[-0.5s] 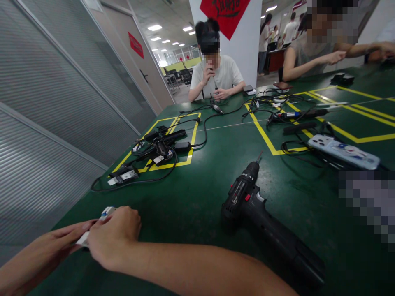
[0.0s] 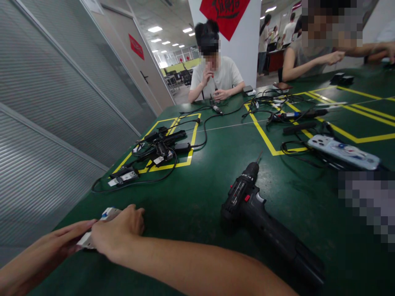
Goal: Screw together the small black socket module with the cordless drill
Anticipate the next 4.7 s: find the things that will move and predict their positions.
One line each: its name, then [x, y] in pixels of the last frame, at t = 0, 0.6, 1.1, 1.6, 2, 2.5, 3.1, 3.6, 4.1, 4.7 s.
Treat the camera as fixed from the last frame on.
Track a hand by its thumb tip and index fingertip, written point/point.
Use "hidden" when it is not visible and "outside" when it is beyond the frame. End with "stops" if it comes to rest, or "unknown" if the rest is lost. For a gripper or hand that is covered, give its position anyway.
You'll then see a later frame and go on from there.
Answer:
small black and white socket module: [99, 228] [120, 189] [228, 147] [233, 152] stops
right hand: [96, 227]/[123, 213] [122, 190]/[130, 187] [225, 150]/[227, 148] [237, 160]/[240, 155] stops

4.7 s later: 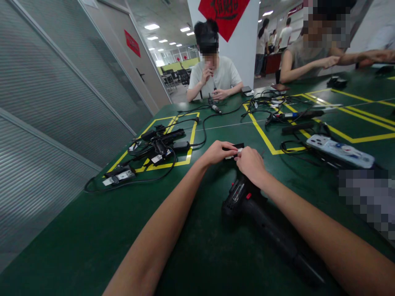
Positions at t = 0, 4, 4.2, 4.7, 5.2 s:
black cordless drill: [241, 197] [302, 166] [297, 169] [300, 173] [294, 172]
left hand: [237, 153]/[239, 152] [238, 155]/[233, 145] stops
right hand: [236, 159]/[240, 154] [292, 180]/[279, 177] [289, 184]/[278, 181] [290, 187]/[284, 189] [286, 188]/[281, 186]

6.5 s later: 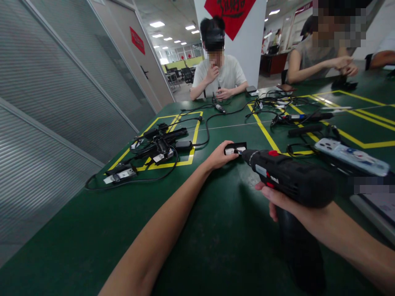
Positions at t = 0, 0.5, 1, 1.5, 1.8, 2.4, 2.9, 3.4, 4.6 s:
black cordless drill: [285, 175] [295, 177] [296, 176] [295, 176] [295, 171] stops
right hand: [265, 196]/[264, 194] [278, 186]/[284, 206] [280, 186]/[275, 197] [280, 187]/[277, 195] [280, 183]/[275, 187] [280, 186]/[276, 194] [279, 187]/[273, 187] [281, 190]/[276, 192] [279, 189]/[274, 192]

